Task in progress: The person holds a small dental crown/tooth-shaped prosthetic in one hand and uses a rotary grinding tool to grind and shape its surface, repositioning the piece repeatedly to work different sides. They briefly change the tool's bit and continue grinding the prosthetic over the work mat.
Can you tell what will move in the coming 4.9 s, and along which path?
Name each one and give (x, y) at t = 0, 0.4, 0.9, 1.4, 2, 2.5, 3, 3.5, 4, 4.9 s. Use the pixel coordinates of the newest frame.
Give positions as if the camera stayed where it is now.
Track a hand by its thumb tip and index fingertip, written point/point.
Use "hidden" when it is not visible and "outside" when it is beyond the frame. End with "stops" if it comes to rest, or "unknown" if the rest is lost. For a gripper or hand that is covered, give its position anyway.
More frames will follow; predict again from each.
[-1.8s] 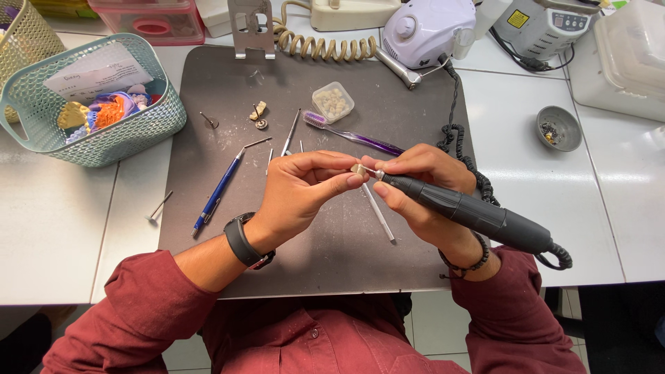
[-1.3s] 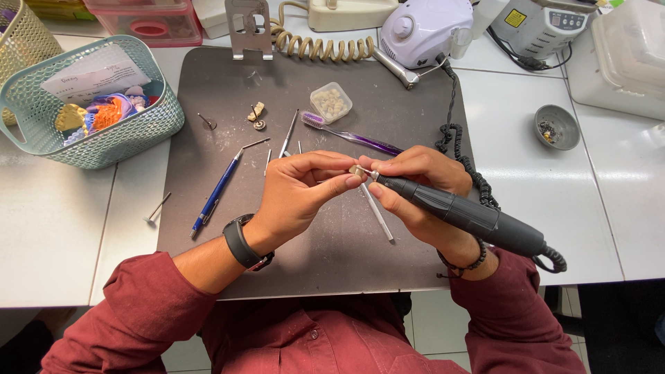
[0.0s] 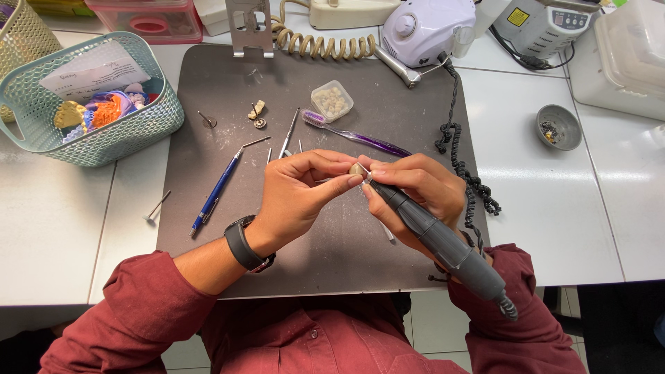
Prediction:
black rotary grinding handpiece: (439, 240) (435, 241) (437, 241) (435, 252) (450, 234) (451, 231) (449, 232) (450, 227) stops

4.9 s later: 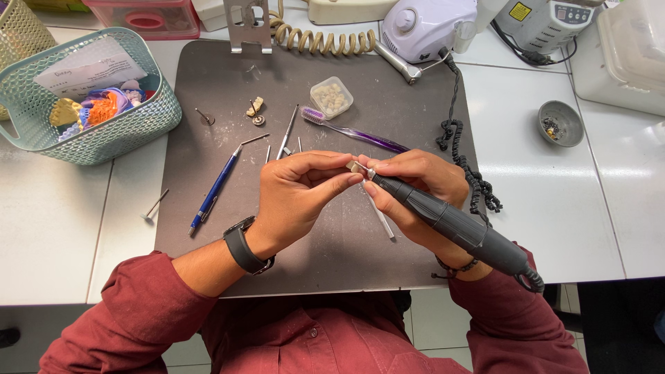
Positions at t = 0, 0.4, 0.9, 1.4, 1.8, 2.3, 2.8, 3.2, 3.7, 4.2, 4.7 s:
black rotary grinding handpiece: (452, 223) (456, 221) (452, 223) (471, 208) (467, 226) (462, 231) (459, 234) (461, 231) (459, 230) (460, 231) (455, 235)
thin metal bur bit: (363, 167) (362, 169) (360, 170) (376, 158) (376, 166) (373, 168) (371, 171) (368, 173) (364, 175) stops
right hand: (369, 186)/(377, 165) (370, 187)/(379, 166) (367, 186)/(375, 166) (389, 175)/(397, 159) (387, 188)/(399, 170) (381, 190)/(392, 169) (380, 195)/(393, 174) (377, 195)/(388, 175) (374, 194)/(384, 177) stops

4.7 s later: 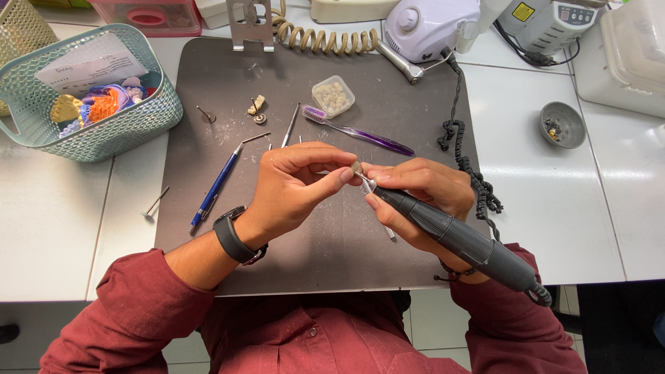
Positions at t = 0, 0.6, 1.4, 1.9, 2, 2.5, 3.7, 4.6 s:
black rotary grinding handpiece: (456, 236) (464, 231) (464, 233) (459, 241) (455, 245) (470, 236) (459, 241) (474, 232)

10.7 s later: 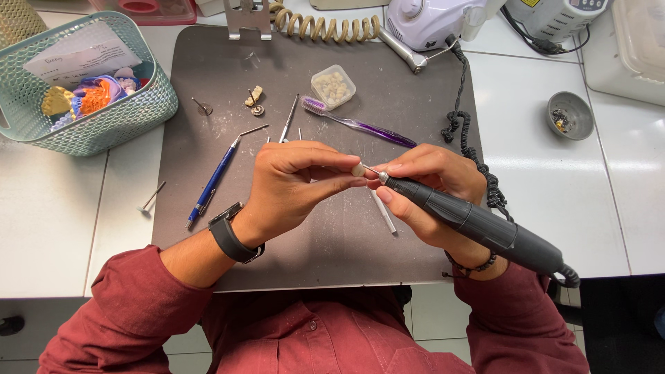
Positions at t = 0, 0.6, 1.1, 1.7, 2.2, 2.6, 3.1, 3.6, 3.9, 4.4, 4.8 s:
small tooth-shaped dental crown: (359, 169) (358, 171) (359, 170) (360, 172) (359, 171) (360, 171) (359, 179) (359, 188) stops
black rotary grinding handpiece: (475, 223) (476, 225) (476, 226) (481, 219) (477, 222) (482, 218) (498, 201) (403, 159) (408, 115) (465, 95) (451, 121)
thin metal bur bit: (371, 170) (369, 176) (369, 174) (369, 177) (368, 178) (369, 179) (387, 164) (397, 242) (425, 182) (488, 51) hidden
left hand: (354, 178)/(356, 161) (353, 180)/(355, 163) (354, 181)/(355, 163) (356, 182)/(357, 161) (355, 182)/(356, 164) (357, 180)/(358, 162) (359, 189)/(353, 174) (361, 173)/(388, 138) (412, 138)/(416, 107) (527, 103)/(487, 119) (476, 107)/(489, 102)
right hand: (385, 190)/(393, 172) (380, 193)/(390, 176) (380, 195)/(390, 177) (383, 194)/(392, 176) (382, 195)/(389, 176) (384, 194)/(392, 176) (412, 175)/(413, 166) (382, 179)/(388, 211) (429, 149)/(421, 176) (419, 118)/(439, 113) (417, 158)/(421, 155)

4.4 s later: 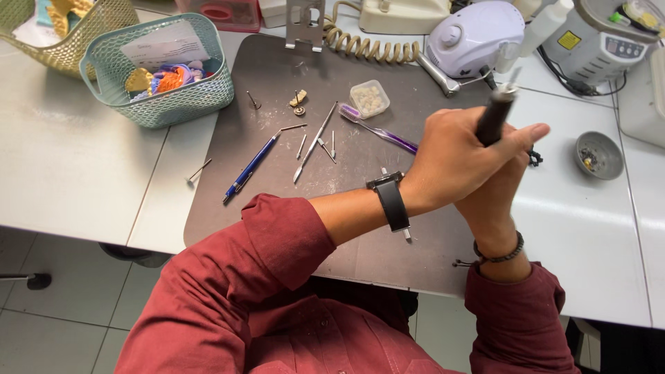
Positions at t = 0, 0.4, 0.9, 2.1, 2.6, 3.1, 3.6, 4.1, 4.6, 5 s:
small tooth-shaped dental crown: (380, 200) (380, 200) (380, 200) (380, 200) (380, 200) hidden hidden hidden (376, 174) (373, 178)
black rotary grinding handpiece: (492, 121) (477, 144) (449, 129) (413, 151) (416, 151) (438, 159) (444, 179) (497, 140) (508, 185) (495, 190)
thin metal bur bit: (515, 76) hidden hidden hidden hidden (279, 119) stops
cone-tipped grinding bit: (301, 146) (301, 146) (301, 146) (386, 82) (387, 89) (435, 122) (448, 260) (429, 143) (413, 170) (392, 179)
left hand: (551, 130)/(512, 144) (500, 124)/(514, 124) (293, 121)/(303, 120) (372, 79)/(375, 62) (383, 89)/(390, 68) (448, 185)/(456, 161) (433, 191)/(476, 189) (376, 203)/(375, 195) (364, 178)/(376, 162) (365, 187)/(371, 171)
right hand: (446, 138)/(466, 136) (440, 175)/(445, 173) (423, 165)/(432, 180) (398, 178)/(419, 190) (400, 177)/(421, 188) (412, 184)/(415, 172) (476, 126)/(435, 148) (488, 130)/(476, 127) (455, 182)/(455, 167) (423, 195)/(427, 179)

